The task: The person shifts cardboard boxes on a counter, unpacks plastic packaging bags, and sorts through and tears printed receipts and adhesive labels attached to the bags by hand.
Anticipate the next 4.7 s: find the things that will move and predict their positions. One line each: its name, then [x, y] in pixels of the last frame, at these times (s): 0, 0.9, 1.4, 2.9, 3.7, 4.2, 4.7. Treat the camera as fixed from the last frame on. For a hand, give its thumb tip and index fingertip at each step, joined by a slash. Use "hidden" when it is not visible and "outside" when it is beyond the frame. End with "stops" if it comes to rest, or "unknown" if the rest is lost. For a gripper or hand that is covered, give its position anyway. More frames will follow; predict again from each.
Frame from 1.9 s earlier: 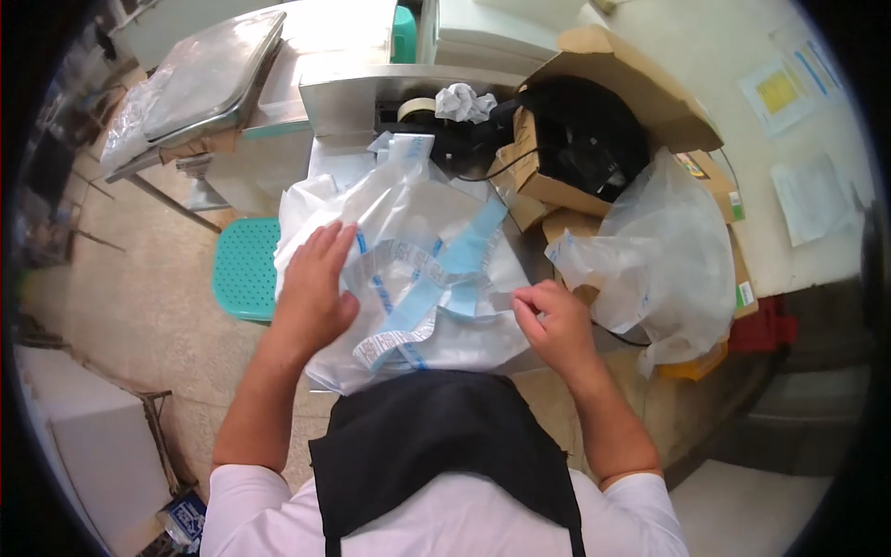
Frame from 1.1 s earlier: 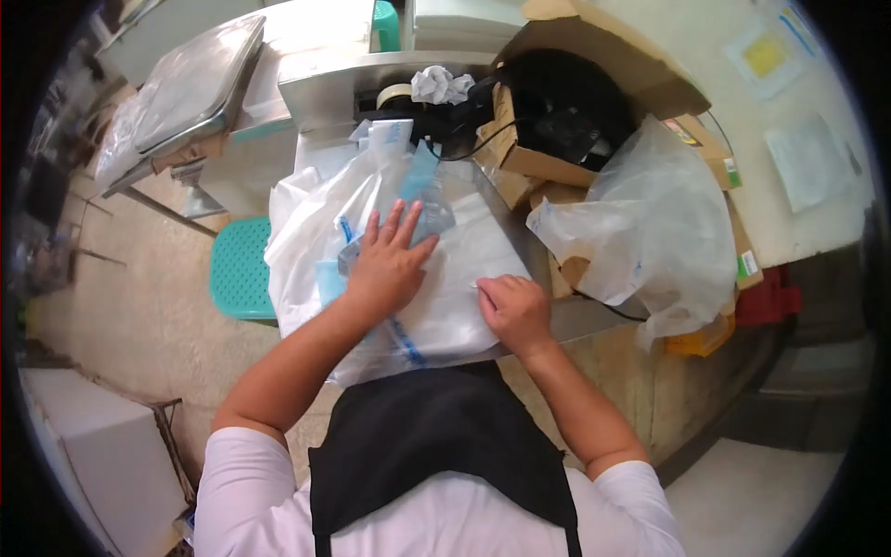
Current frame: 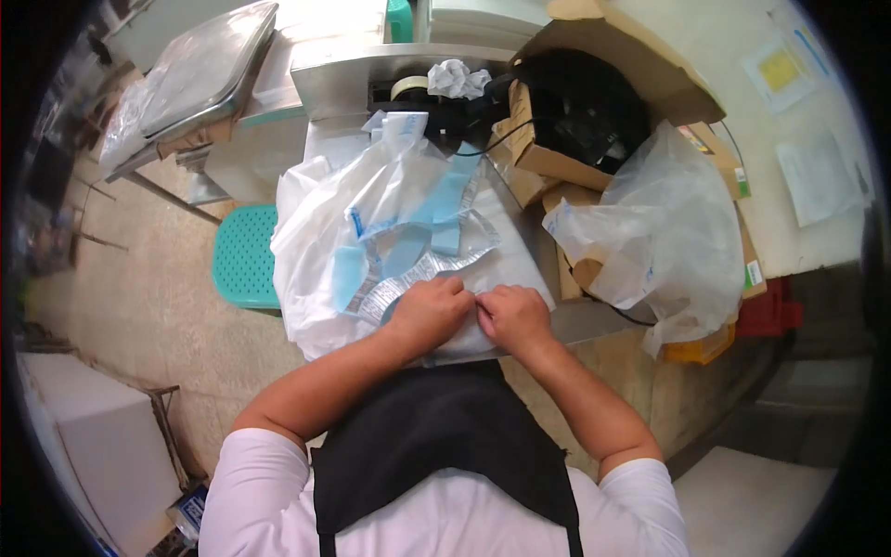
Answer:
left hand: [463, 312]/[461, 307] [451, 329]/[467, 312] [447, 335]/[465, 312] [441, 343]/[457, 305] [451, 327]/[464, 293] [448, 332]/[462, 300] [454, 337]/[468, 306]
right hand: [479, 309]/[485, 308] [498, 320]/[482, 301] [498, 336]/[483, 312] [494, 305]/[514, 271] [477, 296]/[502, 256] [480, 292]/[506, 250] [506, 292]/[525, 262]

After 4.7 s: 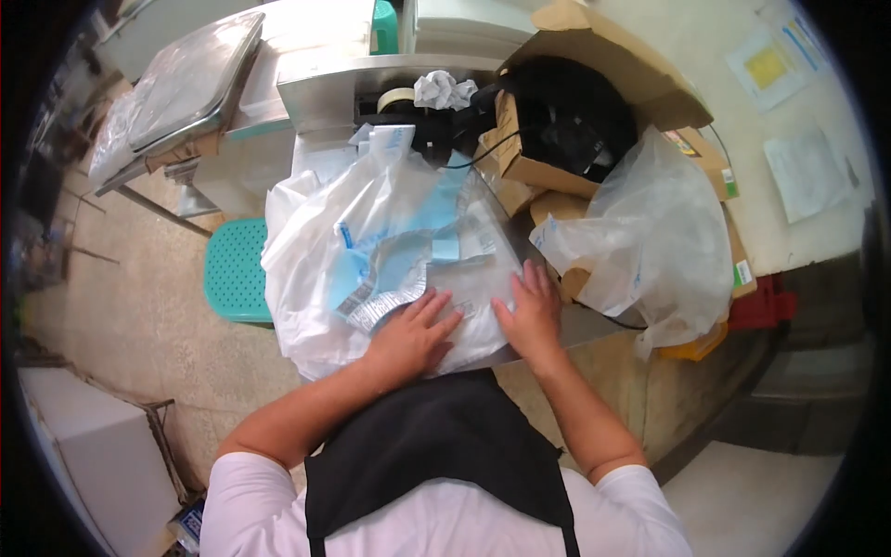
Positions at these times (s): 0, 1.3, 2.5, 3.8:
strip of printed labels on blue backing: [401, 253] [379, 230] [389, 256] [389, 256]
translucent plastic bag: [459, 290] [479, 311] [602, 376] [538, 308]
small white printed sticker: [471, 308] [523, 335] hidden hidden
left hand: [445, 348]/[458, 317] [448, 322]/[430, 252] [519, 310]/[543, 322] [513, 338]/[517, 343]
right hand: [496, 302]/[514, 271] [545, 302]/[546, 306] [766, 370]/[743, 380] [550, 376]/[544, 328]

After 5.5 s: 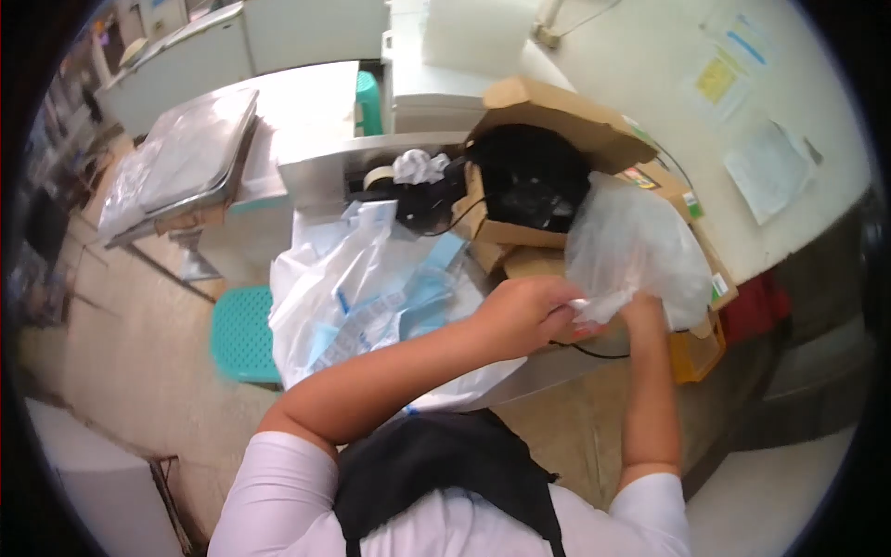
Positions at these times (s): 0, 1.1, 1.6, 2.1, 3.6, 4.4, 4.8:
strip of printed labels on blue backing: [390, 309] [390, 309] [372, 319] [389, 303] [387, 325] stops
small white printed sticker: hidden hidden hidden [372, 361] [453, 350] [451, 360] [453, 361]
left hand: [569, 317]/[579, 302] [293, 353]/[290, 342] [336, 364]/[328, 367] [365, 368]/[365, 363] [432, 391]/[438, 361] [432, 400]/[440, 367] [430, 404]/[443, 371]
right hand: [617, 260]/[630, 230] [414, 380]/[422, 383] [386, 354]/[395, 360] [378, 372]/[377, 354] [465, 349]/[465, 345] [461, 376]/[458, 370] [472, 370]/[459, 355]

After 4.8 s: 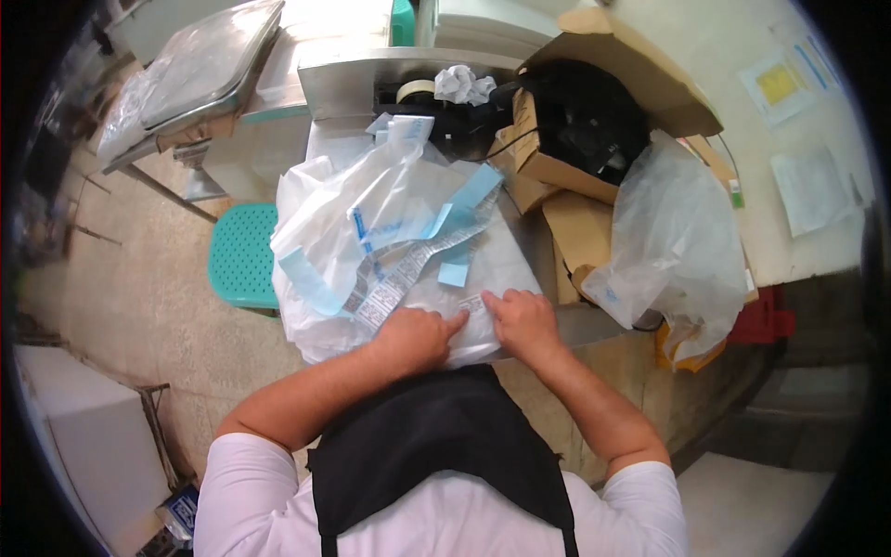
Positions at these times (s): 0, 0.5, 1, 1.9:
strip of printed labels on blue backing: [406, 258] [406, 258] [406, 258] [390, 226]
small white printed sticker: [471, 302] [471, 302] [471, 302] [515, 297]
left hand: [444, 350]/[462, 314] [445, 353]/[460, 317] [455, 346]/[461, 306] [429, 254]/[449, 226]
right hand: [494, 317]/[482, 299] [494, 320]/[496, 296] [492, 310]/[499, 287] [533, 291]/[532, 286]

